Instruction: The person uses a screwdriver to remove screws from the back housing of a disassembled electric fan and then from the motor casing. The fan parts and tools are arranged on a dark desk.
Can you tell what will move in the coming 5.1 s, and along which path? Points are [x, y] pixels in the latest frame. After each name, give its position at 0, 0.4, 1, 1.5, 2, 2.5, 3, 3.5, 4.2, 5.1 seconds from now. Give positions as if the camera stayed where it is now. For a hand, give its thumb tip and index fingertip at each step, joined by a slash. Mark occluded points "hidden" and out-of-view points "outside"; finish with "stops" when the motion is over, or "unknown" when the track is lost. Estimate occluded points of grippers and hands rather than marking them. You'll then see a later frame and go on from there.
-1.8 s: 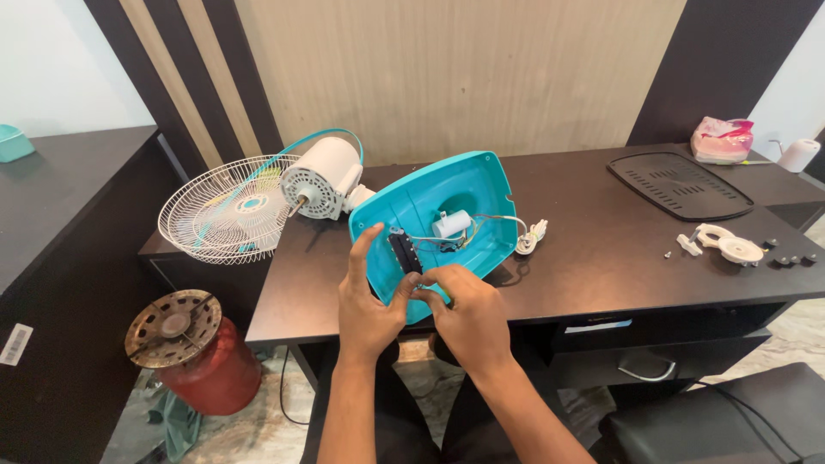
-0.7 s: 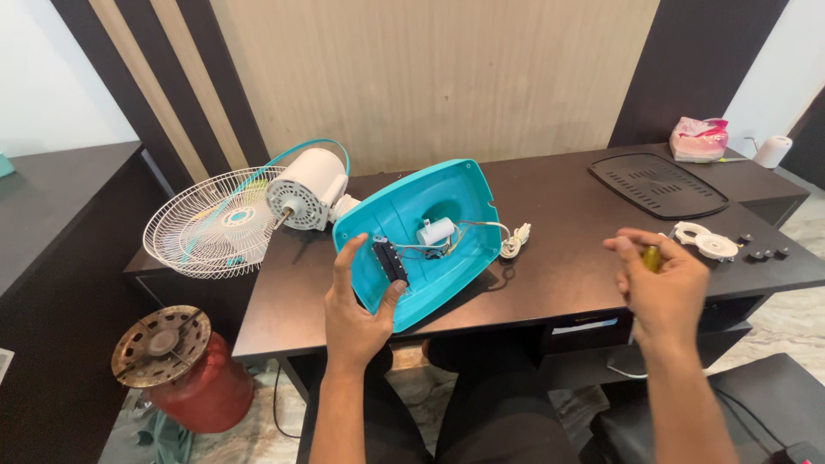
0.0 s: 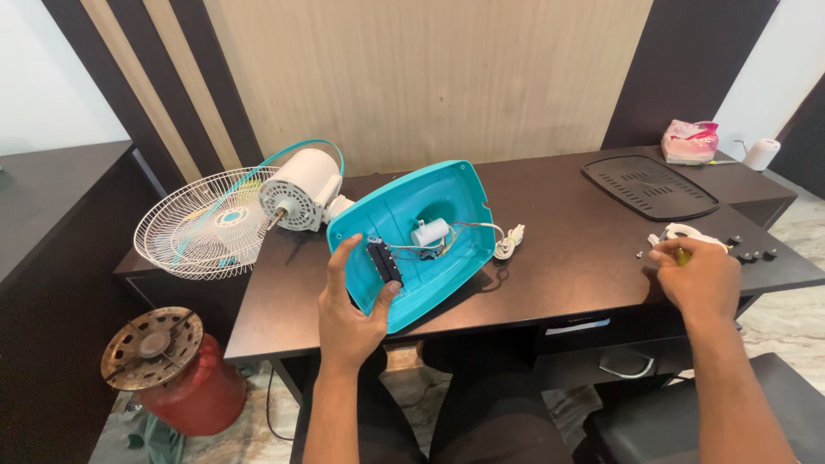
yellow-handled screwdriver: [681, 256] [672, 258] [706, 258] [568, 295] [441, 294] [439, 295] [436, 296] [433, 298] [441, 301] [472, 298]
black switch block: [384, 262] [385, 262] [385, 261] [384, 263] [384, 260] [385, 263] [385, 264] [386, 268] [390, 270] [411, 284]
left hand: [403, 282]/[356, 236] [403, 283]/[358, 236] [402, 283]/[356, 237] [402, 282]/[354, 236] [400, 279]/[356, 233] [378, 270]/[355, 233] stops
right hand: [653, 255]/[662, 247] [640, 262]/[653, 257] [680, 230]/[698, 229] [553, 231]/[545, 242] [400, 283]/[411, 276] [396, 283]/[400, 281] [398, 288]/[402, 282] [385, 296]/[401, 285] [392, 294]/[401, 284] [426, 298]/[431, 281]

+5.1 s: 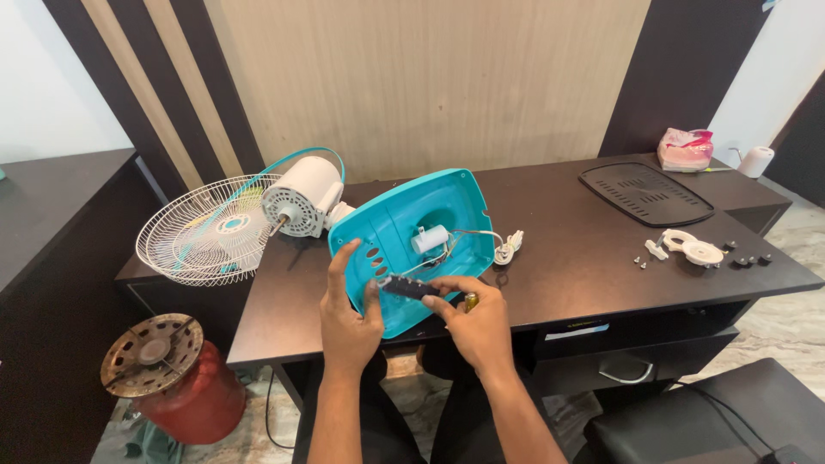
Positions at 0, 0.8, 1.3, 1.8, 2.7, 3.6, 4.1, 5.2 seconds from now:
yellow-handled screwdriver: [470, 302] [511, 297] [493, 266] [474, 256] [471, 256] [464, 253] stops
left hand: [375, 280]/[355, 240] [376, 273]/[354, 239] [363, 276]/[340, 239] [367, 274]/[332, 242] [363, 273]/[350, 255] [365, 272]/[352, 254] [364, 272]/[352, 255] [358, 258]/[303, 217]
right hand: [425, 302]/[430, 285] [503, 268]/[503, 259] [515, 252]/[511, 254] [469, 253]/[478, 251] [466, 258]/[475, 252] [460, 263]/[475, 244] [457, 265]/[466, 243] [462, 263]/[474, 243]

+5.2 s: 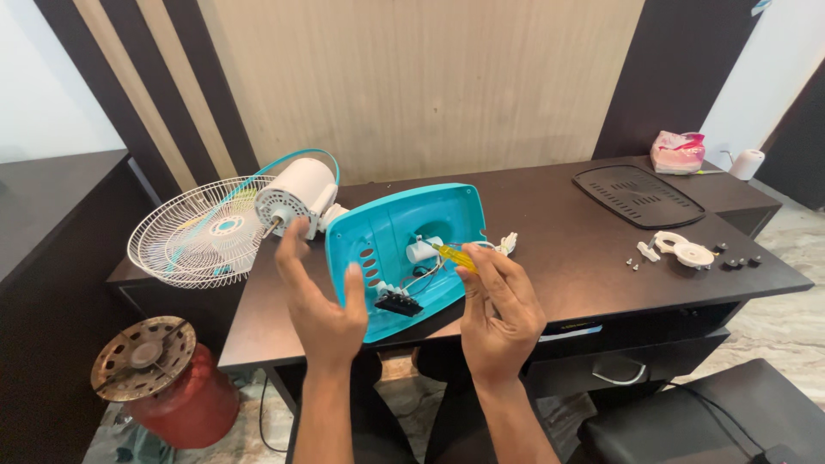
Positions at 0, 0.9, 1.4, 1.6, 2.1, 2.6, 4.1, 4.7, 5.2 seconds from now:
left hand: [354, 261]/[300, 219] [417, 257]/[407, 203] [406, 243]/[408, 199] [402, 239]/[406, 198] [403, 237]/[406, 197] [402, 235]/[407, 198] stops

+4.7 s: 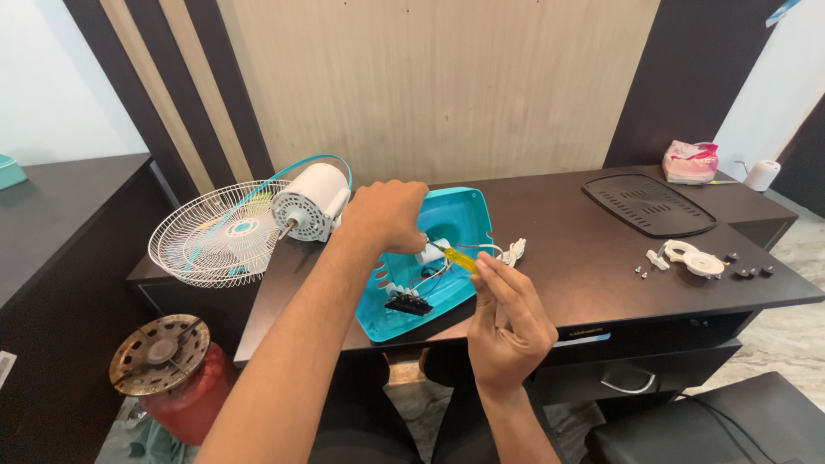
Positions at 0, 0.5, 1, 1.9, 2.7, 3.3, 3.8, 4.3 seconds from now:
yellow-handled screwdriver: [459, 259] [461, 260] [461, 257] [461, 257] [483, 261] [473, 309] [467, 312] [433, 314]
left hand: [413, 243]/[413, 211] [413, 244]/[413, 210] [409, 243]/[412, 212] [409, 242]/[414, 210] [417, 245]/[430, 174] [441, 258]/[445, 222] [395, 294]/[408, 280] [389, 285]/[407, 273]
right hand: [475, 271]/[481, 259] [474, 271]/[484, 257] [476, 270]/[482, 259] [468, 269]/[481, 255] [498, 262]/[506, 248] [455, 308]/[449, 297] [451, 308]/[445, 298] [422, 319]/[433, 312]

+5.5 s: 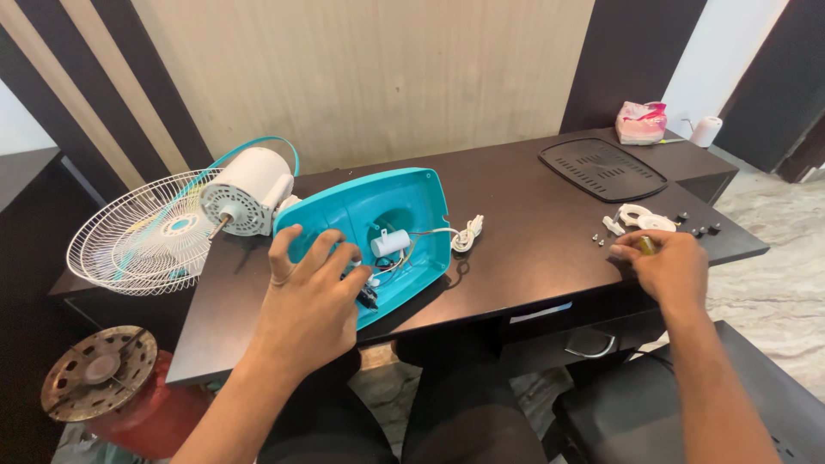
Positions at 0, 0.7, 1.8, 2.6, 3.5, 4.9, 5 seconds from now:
teal plastic fan base: [367, 247] [371, 248] [365, 252] [407, 228] [420, 217] [477, 156] [477, 156]
yellow-handled screwdriver: [646, 245] [642, 245] hidden [473, 268] [444, 304] [540, 207] [539, 207]
white fan motor: [247, 191] [247, 191] [247, 191] [247, 191] [246, 197] [328, 268] [327, 269]
white cylindrical capacitor: [391, 242] [391, 242] [403, 239] [432, 216] [432, 216] hidden hidden
left hand: [345, 301]/[364, 276] [357, 258]/[358, 222] [290, 266]/[319, 257] [382, 265]/[382, 246] [242, 214]/[215, 212] [405, 299]/[400, 338] [394, 292]/[389, 332]
right hand: [612, 249]/[624, 242] [608, 252]/[622, 247] [418, 251]/[403, 228] [450, 266]/[448, 244] [418, 305]/[429, 291] [526, 208]/[537, 194] [524, 210]/[537, 196]

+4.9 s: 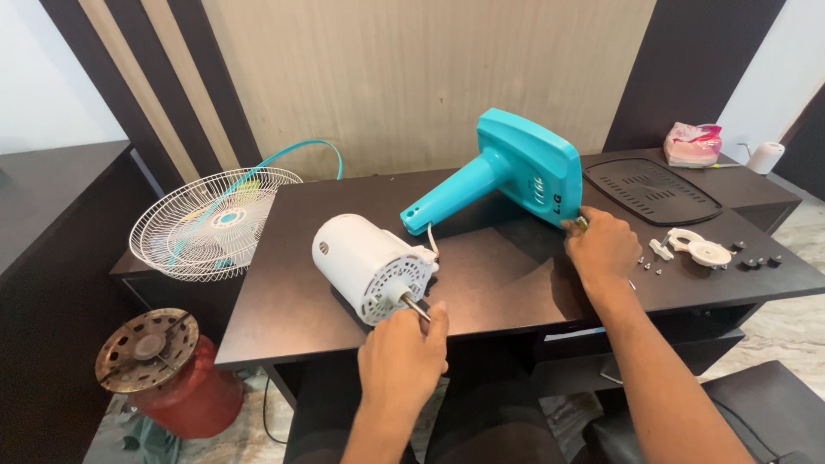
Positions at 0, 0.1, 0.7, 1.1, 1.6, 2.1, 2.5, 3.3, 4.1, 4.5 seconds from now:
yellow-handled screwdriver: [580, 223] [578, 223] [504, 243] [472, 265] [440, 282] [433, 287] [434, 288] [416, 287] stops
left hand: [441, 303]/[433, 342] [431, 295]/[423, 335] [394, 278]/[363, 241] [393, 274]/[383, 242] [365, 266]/[386, 237] [364, 266]/[388, 236] [366, 265]/[388, 238] stops
right hand: [566, 223]/[578, 210] [563, 224]/[577, 211] [531, 209]/[517, 229] [468, 251]/[470, 260] [427, 271]/[434, 278] [421, 277]/[420, 271] [421, 277]/[421, 269] [402, 283]/[407, 271] [411, 273]/[420, 260] [407, 279]/[408, 272]

